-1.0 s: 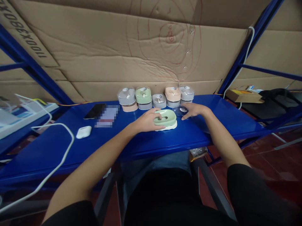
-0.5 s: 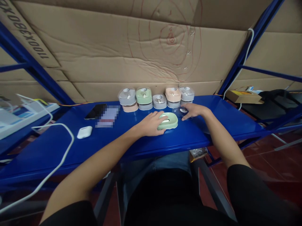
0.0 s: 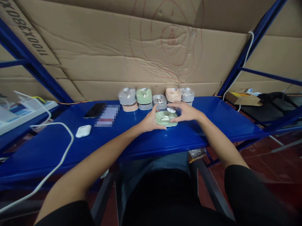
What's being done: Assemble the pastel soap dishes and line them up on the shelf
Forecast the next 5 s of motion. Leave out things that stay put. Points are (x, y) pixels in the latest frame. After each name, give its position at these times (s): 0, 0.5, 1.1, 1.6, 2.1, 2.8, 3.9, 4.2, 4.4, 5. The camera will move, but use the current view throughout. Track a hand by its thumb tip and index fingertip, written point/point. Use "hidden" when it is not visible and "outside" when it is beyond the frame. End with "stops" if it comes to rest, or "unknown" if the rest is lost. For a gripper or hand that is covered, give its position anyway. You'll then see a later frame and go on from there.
green soap dish tray: (166, 119) (167, 119) (181, 122) (209, 105) (197, 101) stops
clear soap dish lid: (172, 112) (167, 115) (181, 119) (210, 103) (198, 98) stops
cream soap dish base: (167, 126) (168, 127) (178, 130) hidden hidden hidden hidden hidden hidden hidden
gray soap dish tray: (159, 102) (159, 102) (159, 102) (159, 102) (159, 102) (158, 104) (164, 119) (165, 118) (165, 116) (156, 102)
clear soap dish lid: (159, 99) (159, 99) (159, 99) (159, 99) (159, 99) (159, 100) (180, 109) (184, 114) stops
left hand: (167, 130)/(159, 102) (166, 130)/(158, 100) (166, 127)/(164, 106) (165, 124)/(164, 111) (165, 126)/(164, 112) (159, 115)/(155, 118) (164, 127)/(164, 117) (163, 122)/(164, 119) (163, 119)/(164, 118) (154, 105)/(153, 110)
right hand: (171, 122)/(165, 106) (167, 126)/(161, 109) (181, 129)/(178, 113) (206, 105)/(212, 101) (198, 93)/(201, 95) (157, 114)/(157, 104) (182, 118)/(177, 108) (185, 124)/(177, 110) stops

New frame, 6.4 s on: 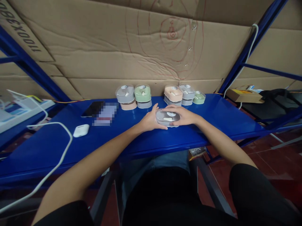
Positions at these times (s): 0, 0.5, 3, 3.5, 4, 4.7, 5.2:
green soap dish tray: (199, 99) (199, 99) (187, 103) stops
gray soap dish tray: (168, 118) (172, 121) (187, 94) stops
clear soap dish lid: (168, 116) (173, 118) (187, 91) stops
green soap dish tray: (143, 94) (143, 94) (143, 94) (144, 95) (145, 95) (163, 117) (165, 119)
clear soap dish lid: (143, 90) (143, 90) (143, 90) (143, 89) (144, 90) (164, 113) (180, 105)
peach soap dish: (173, 94) (173, 94) (158, 93) stops
gray soap dish: (173, 103) (173, 103) (160, 104) stops
gray soap dish: (187, 92) (187, 92) (173, 93) stops
gray soap dish: (187, 102) (187, 102) (173, 103) stops
left hand: (167, 130)/(160, 102) (164, 129)/(160, 104) (159, 112)/(158, 105) (149, 108)/(148, 91) (144, 104)/(145, 90) (161, 129)/(163, 106) (161, 129)/(166, 116)
right hand: (170, 125)/(160, 112) (175, 132)/(166, 114) (190, 84)/(191, 90) (196, 83)/(195, 91) unknown

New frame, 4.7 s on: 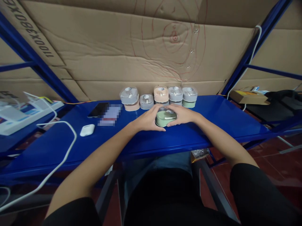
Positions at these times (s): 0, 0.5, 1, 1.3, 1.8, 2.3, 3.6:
green soap dish tray: (165, 118) (168, 120) (165, 113) (155, 112) (166, 117) (169, 119) (168, 119)
clear soap dish lid: (166, 114) (182, 106) (182, 111) (182, 112) (184, 112) (184, 109) (169, 116)
left hand: (163, 130)/(165, 107) (163, 130)/(168, 117) (161, 116)/(161, 116) (155, 118)/(150, 115) (166, 125)/(162, 120) (166, 130)/(168, 118) (169, 131)/(165, 105)
right hand: (166, 127)/(160, 109) (178, 110)/(175, 106) (180, 117)/(177, 107) (182, 121)/(180, 110) (182, 120)/(180, 110) (181, 117)/(181, 108) (166, 128)/(162, 111)

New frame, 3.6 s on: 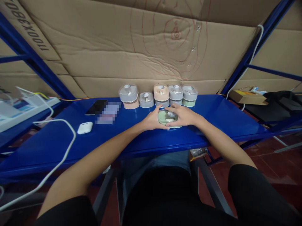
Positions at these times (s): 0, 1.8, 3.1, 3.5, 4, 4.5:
green soap dish tray: (168, 118) (199, 99) stops
clear soap dish lid: (168, 115) (200, 96) stops
gray soap dish tray: (146, 100) (148, 108) (170, 116) (155, 109) (170, 113) (171, 118)
clear soap dish lid: (146, 97) (148, 105) (184, 105) (183, 109) (187, 103) (181, 104)
left hand: (169, 129)/(165, 104) (155, 113)/(148, 105) (165, 122)/(167, 119) (154, 115)/(151, 113) (169, 122)/(166, 118) (169, 128)/(168, 112)
right hand: (165, 127)/(162, 109) (202, 91)/(203, 91) (178, 109)/(178, 106) (180, 115)/(179, 106) (179, 110)/(181, 101) (175, 111)/(175, 98)

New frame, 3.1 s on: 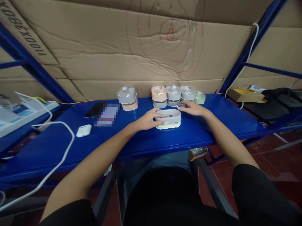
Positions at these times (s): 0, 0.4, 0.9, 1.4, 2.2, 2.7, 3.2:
gray soap dish tray: (168, 116) (153, 110) (169, 114) (170, 118) (168, 119) (168, 119) (196, 112)
clear soap dish lid: (182, 105) (182, 109) (185, 103) (179, 104) (169, 116) (168, 117) (197, 109)
left hand: (164, 122)/(166, 119) (153, 115)/(150, 114) (168, 123)/(164, 118) (168, 128)/(167, 113) (165, 131)/(164, 107) (166, 131)/(165, 109) (165, 123)/(165, 109)
right hand: (177, 109)/(176, 106) (179, 115)/(178, 106) (177, 110)/(179, 101) (173, 112)/(173, 98) (170, 126)/(164, 109) (166, 128)/(159, 112) (195, 119)/(194, 104)

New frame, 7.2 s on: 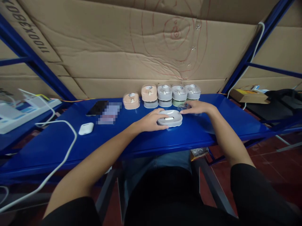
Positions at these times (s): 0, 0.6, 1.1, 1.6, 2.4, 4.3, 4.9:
gray soap dish tray: (170, 118) (161, 112) (160, 110) (170, 119) (167, 118) (200, 99) (198, 99)
clear soap dish lid: (186, 107) (183, 111) (185, 112) (188, 112) (167, 114) (201, 95) (198, 96)
peach soap dish: (149, 93) (149, 93) (149, 93) (149, 93) (149, 93) (147, 93) (143, 94)
gray soap dish: (165, 92) (165, 92) (165, 92) (165, 92) (165, 92) (162, 93) (158, 93)
gray soap dish: (165, 104) (165, 104) (165, 104) (165, 104) (165, 104) (163, 104) (159, 104)
left hand: (167, 128)/(171, 117) (159, 116)/(158, 115) (160, 118)/(157, 115) (167, 129)/(169, 112) (167, 130)/(162, 102) (140, 105)/(137, 96) (137, 104)/(128, 97)
right hand: (179, 114)/(180, 107) (181, 121)/(180, 109) (185, 121)/(180, 110) (185, 120)/(182, 110) (167, 126)/(160, 109) (202, 89)/(202, 92) (199, 89)/(199, 93)

